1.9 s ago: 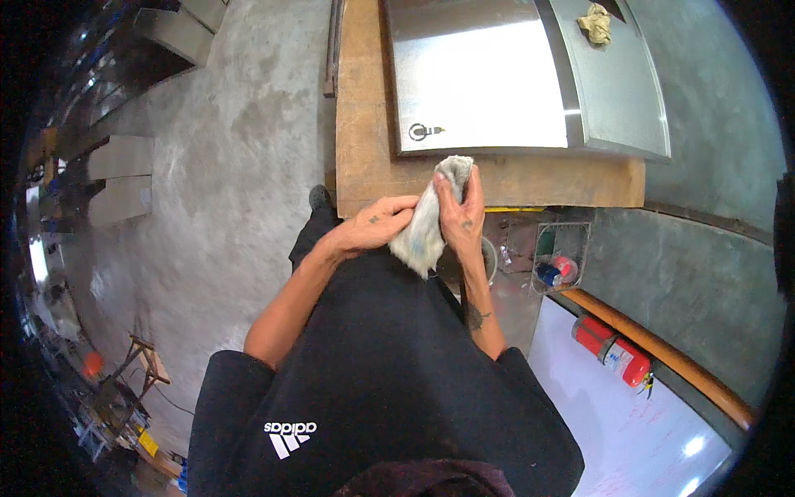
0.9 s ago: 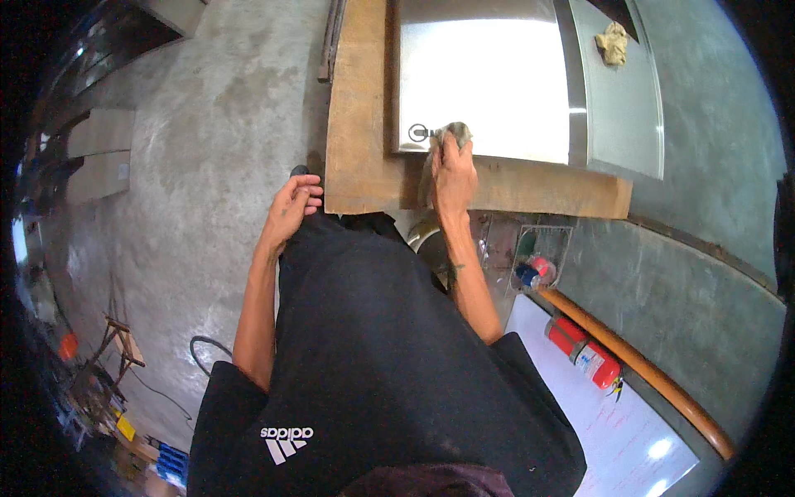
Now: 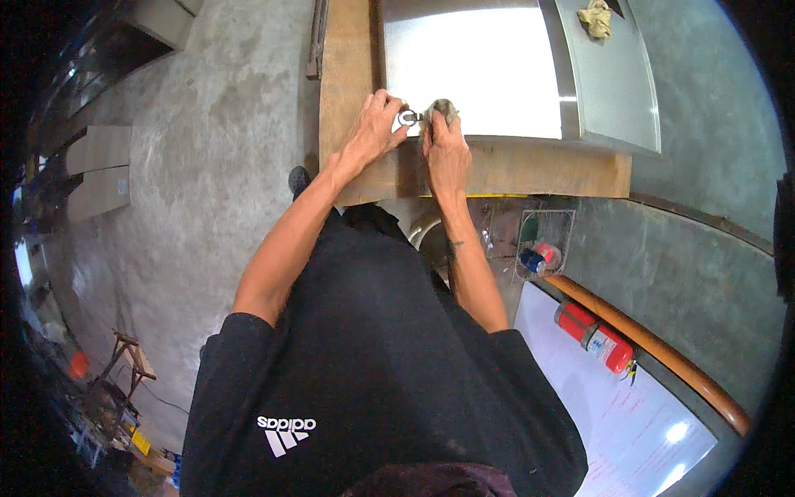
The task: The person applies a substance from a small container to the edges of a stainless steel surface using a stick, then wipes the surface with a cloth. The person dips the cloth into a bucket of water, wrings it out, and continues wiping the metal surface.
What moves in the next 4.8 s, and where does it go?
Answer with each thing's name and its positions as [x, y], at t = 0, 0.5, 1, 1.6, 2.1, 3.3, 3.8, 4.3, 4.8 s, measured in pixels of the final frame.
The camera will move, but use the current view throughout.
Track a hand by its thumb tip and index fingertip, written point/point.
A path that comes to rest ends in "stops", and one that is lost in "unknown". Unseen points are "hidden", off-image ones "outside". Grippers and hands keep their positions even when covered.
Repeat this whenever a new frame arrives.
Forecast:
grey-white wiping cloth: [441, 112] [441, 171] [415, 167] [418, 134] [425, 155] outside outside outside outside
left hand: [403, 126]/[404, 105] [403, 125]/[403, 104] [391, 107]/[394, 92] [252, 210]/[254, 202] [210, 213]/[212, 206] outside outside outside outside
right hand: [427, 130]/[435, 117] [426, 184]/[433, 174] [403, 183]/[409, 165] [405, 145]/[410, 128] [406, 164]/[416, 150] outside outside outside outside

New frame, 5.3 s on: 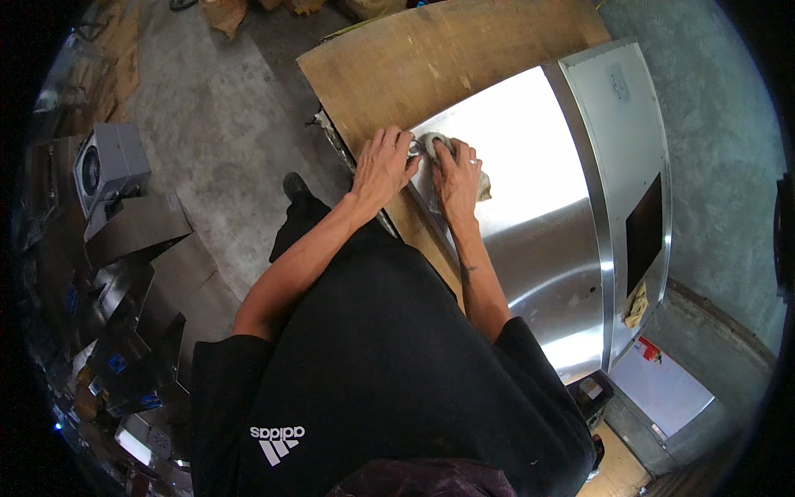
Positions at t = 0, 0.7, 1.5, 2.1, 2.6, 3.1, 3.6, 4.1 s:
grey-white wiping cloth: [436, 148] [452, 176] [441, 174] [438, 137] [434, 133] [450, 175] [415, 170] [408, 154]
metal ring latch: [414, 148] [424, 144] [425, 144] [422, 146] [423, 147] [426, 144] stops
left hand: [415, 159]/[409, 137] [414, 159]/[410, 137] [427, 153]/[421, 132] [422, 158]/[419, 135] [421, 157]/[418, 135] [427, 152]/[423, 129] [337, 150]/[334, 133] [324, 171]/[322, 154]
right hand: [438, 166]/[436, 140] [442, 189]/[451, 167] [430, 183]/[443, 163] [430, 147]/[441, 129] [432, 143]/[441, 132] [445, 182]/[455, 169] [410, 189]/[416, 162] [409, 179]/[410, 151]

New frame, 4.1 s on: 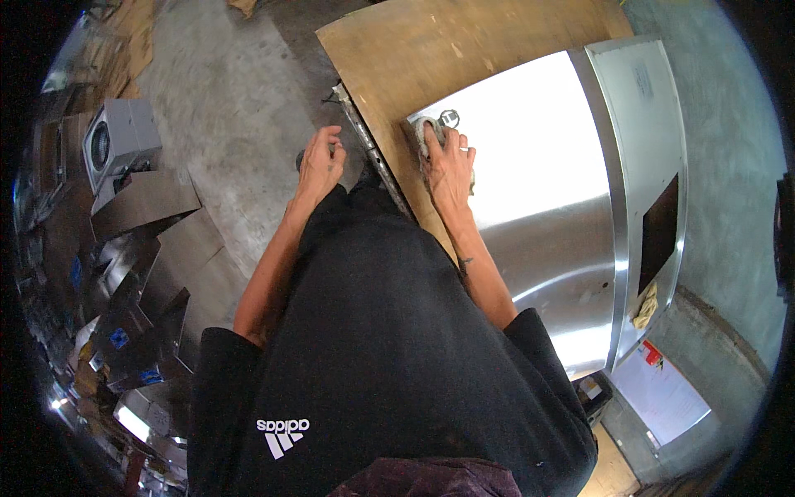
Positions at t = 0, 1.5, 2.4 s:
grey-white wiping cloth: [427, 132] [574, 79] [573, 103]
left hand: [339, 146]/[338, 128] [474, 78]/[492, 75] [456, 62]/[474, 59]
right hand: [427, 158]/[429, 129] [565, 79]/[577, 79] [600, 106]/[610, 107]

